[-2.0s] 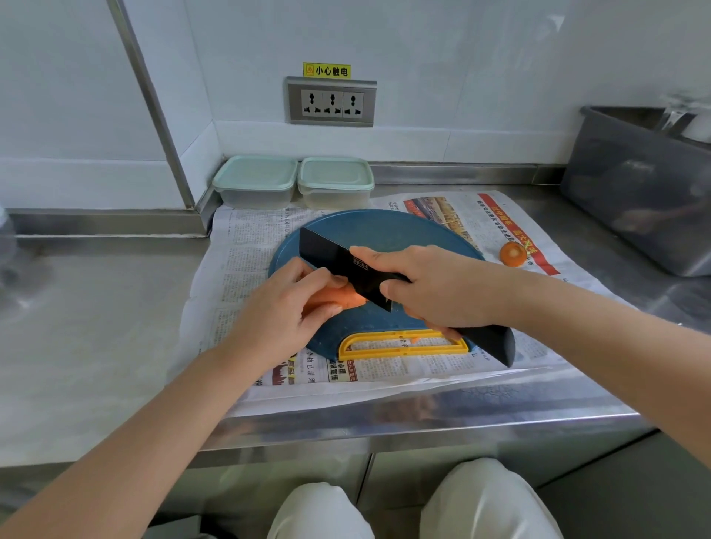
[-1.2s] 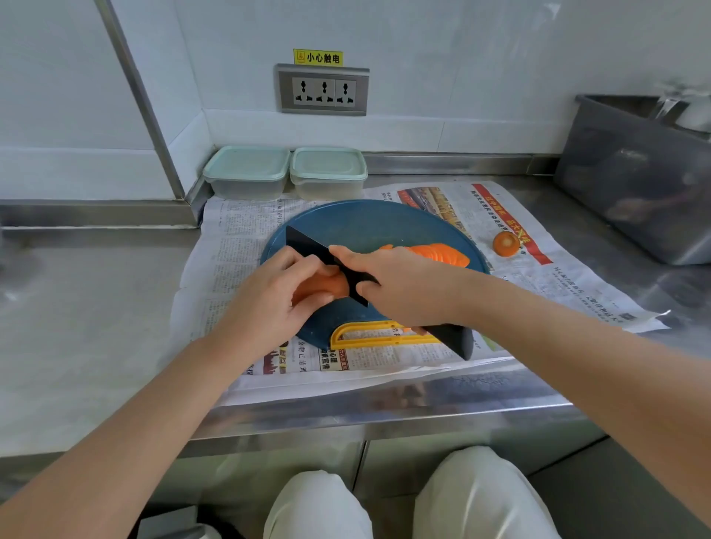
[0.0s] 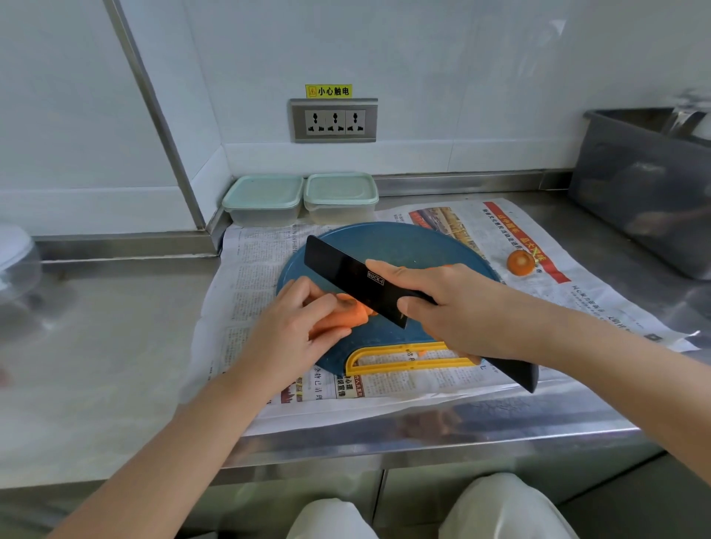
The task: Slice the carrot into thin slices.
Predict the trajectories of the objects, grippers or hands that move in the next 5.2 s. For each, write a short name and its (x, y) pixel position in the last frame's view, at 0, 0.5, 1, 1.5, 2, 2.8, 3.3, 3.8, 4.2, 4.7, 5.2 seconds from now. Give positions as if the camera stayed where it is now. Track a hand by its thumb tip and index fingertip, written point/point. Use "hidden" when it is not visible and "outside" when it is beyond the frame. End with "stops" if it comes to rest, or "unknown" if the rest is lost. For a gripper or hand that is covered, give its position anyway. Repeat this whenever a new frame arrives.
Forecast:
black kitchen knife: (389, 297) (390, 298) (375, 297) (365, 303) (368, 291) (376, 288) (359, 299) (364, 296) (379, 287) (378, 287) (364, 294)
right hand: (400, 292)/(361, 252) (401, 293)/(362, 256) (386, 295)/(346, 262) (375, 307)/(351, 265) (379, 290)/(348, 254) (387, 286)/(347, 249) (370, 296)/(336, 264) (375, 296)/(346, 261) (390, 283)/(352, 247) (389, 283)/(350, 245) (373, 288)/(335, 256)

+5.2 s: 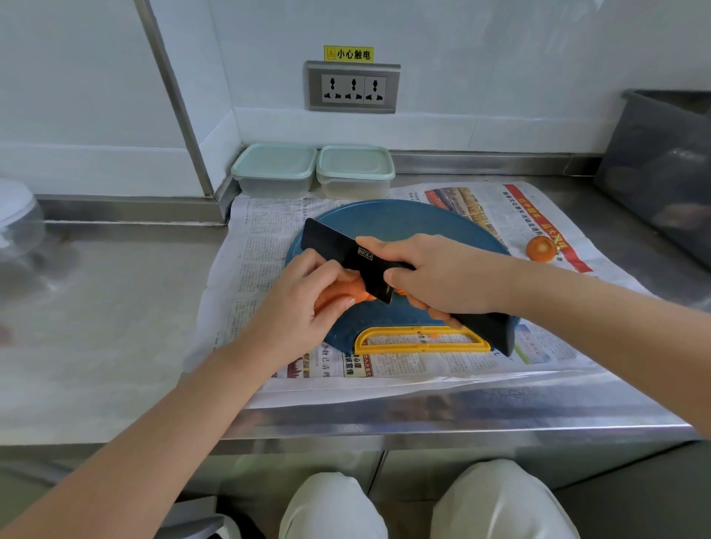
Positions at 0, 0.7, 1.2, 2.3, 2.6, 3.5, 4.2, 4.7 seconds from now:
black kitchen knife: (378, 271) (380, 268) (391, 263) (369, 285) (381, 270) (389, 268) (369, 287) (390, 265)
right hand: (388, 266)/(349, 230) (393, 263)/(359, 225) (405, 258)/(368, 216) (379, 286)/(357, 247) (393, 268)/(358, 229) (402, 267)/(361, 226) (381, 288)/(358, 250) (405, 262)/(365, 221)

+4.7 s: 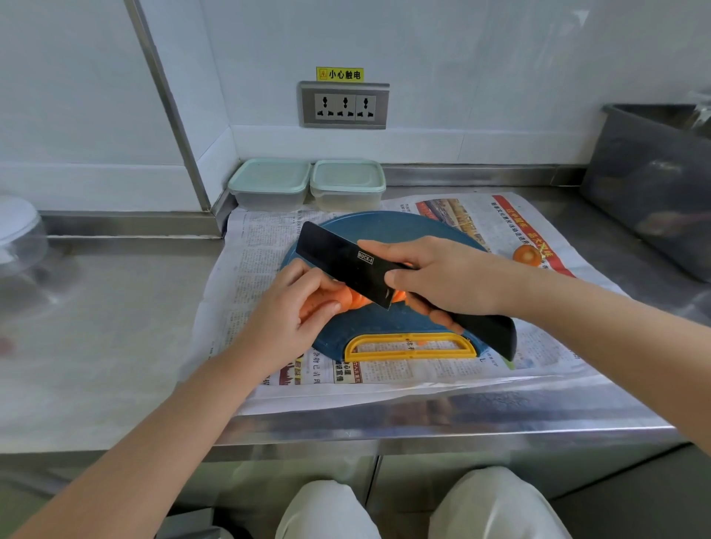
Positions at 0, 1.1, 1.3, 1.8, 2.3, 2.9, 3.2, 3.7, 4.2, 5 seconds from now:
black kitchen knife: (377, 275) (357, 294) (370, 276) (371, 278) (351, 292) (367, 274) (368, 277) (369, 275) (345, 293) (370, 279)
right hand: (390, 272)/(353, 234) (368, 296)/(339, 259) (385, 274)/(350, 235) (385, 277)/(350, 238) (362, 290)/(335, 256) (380, 273)/(345, 234) (382, 276)/(347, 238) (381, 275)/(345, 238) (355, 292)/(329, 256) (384, 278)/(349, 238)

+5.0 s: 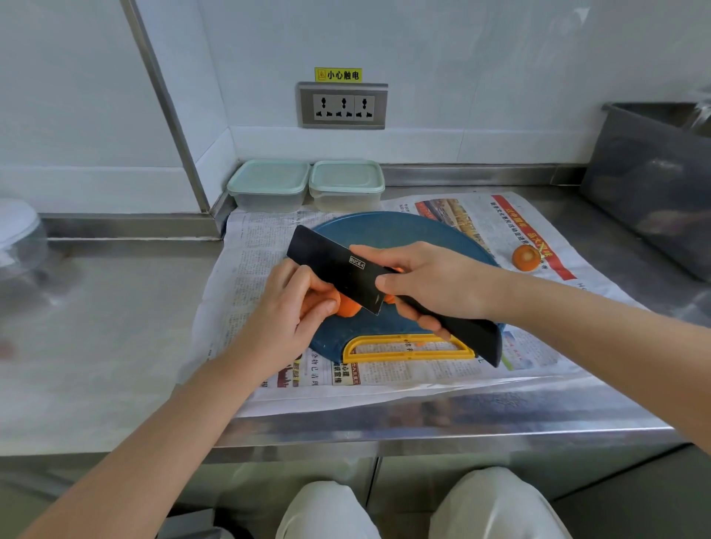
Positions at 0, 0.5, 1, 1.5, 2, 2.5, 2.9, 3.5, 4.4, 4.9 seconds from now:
black kitchen knife: (368, 280) (370, 276) (366, 279) (360, 284) (340, 301) (355, 292) (364, 289) (361, 290) (357, 291) (342, 304)
carrot: (321, 300) (321, 298) (322, 301) (321, 305) (316, 302) (308, 310) (310, 311) stops
left hand: (331, 300)/(325, 290) (331, 301)/(324, 289) (331, 295)/(325, 287) (330, 294)/(325, 295) (327, 294)/(329, 290) (310, 318)/(324, 295) stops
right hand: (381, 279)/(347, 240) (383, 274)/(350, 234) (381, 276)/(344, 238) (373, 284)/(337, 251) (347, 301)/(330, 260) (367, 293)/(340, 253) (377, 286)/(346, 245) (374, 289)/(341, 248) (371, 288)/(332, 250) (350, 303)/(321, 264)

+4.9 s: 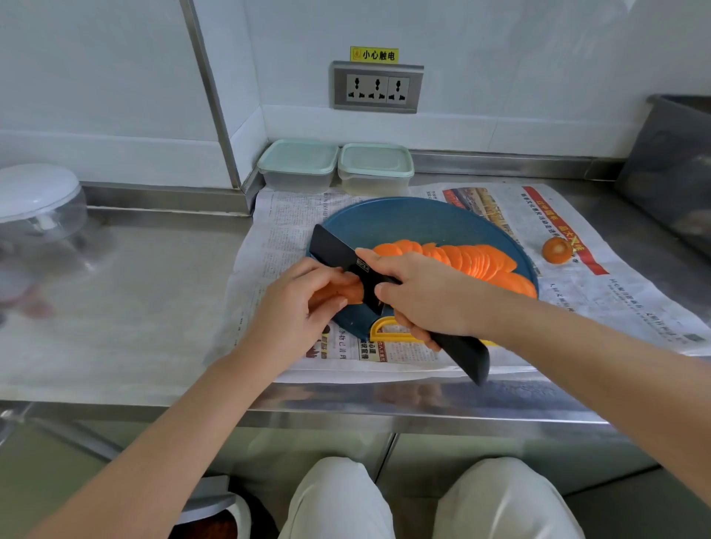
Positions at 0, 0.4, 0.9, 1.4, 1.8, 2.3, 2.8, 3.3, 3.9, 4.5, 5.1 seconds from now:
black kitchen knife: (371, 282) (370, 282) (386, 268) (383, 269) (383, 268) (383, 268) (380, 269) (356, 283) (384, 266) (384, 268) (376, 273)
right hand: (380, 281)/(352, 241) (380, 278)/(357, 241) (401, 265)/(368, 225) (398, 266)/(364, 227) (399, 264)/(366, 224) (398, 264)/(365, 225) (395, 266)/(359, 233) (366, 284)/(347, 243) (398, 265)/(371, 222) (396, 268)/(366, 225) (388, 272)/(358, 233)

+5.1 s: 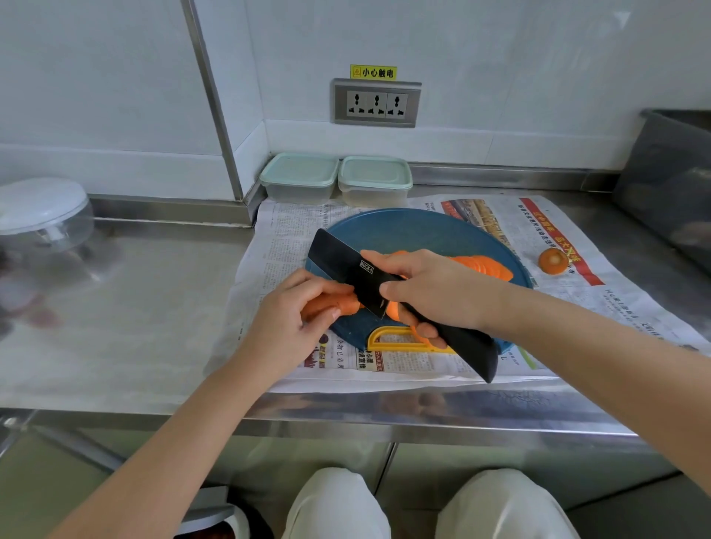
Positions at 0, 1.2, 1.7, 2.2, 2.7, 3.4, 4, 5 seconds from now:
black kitchen knife: (374, 284) (379, 282) (374, 285) (364, 291) (363, 296) (376, 284) (373, 282) (366, 286)
left hand: (337, 311)/(351, 286) (335, 310)/(339, 289) (336, 311)/(338, 289) (335, 310)/(340, 288) (336, 313)/(334, 289) stops
right hand: (386, 284)/(357, 245) (390, 282)/(360, 241) (385, 286)/(356, 252) (372, 293)/(350, 253) (372, 295)/(351, 256) (386, 285)/(362, 242) (383, 284)/(358, 240) (374, 288)/(355, 247)

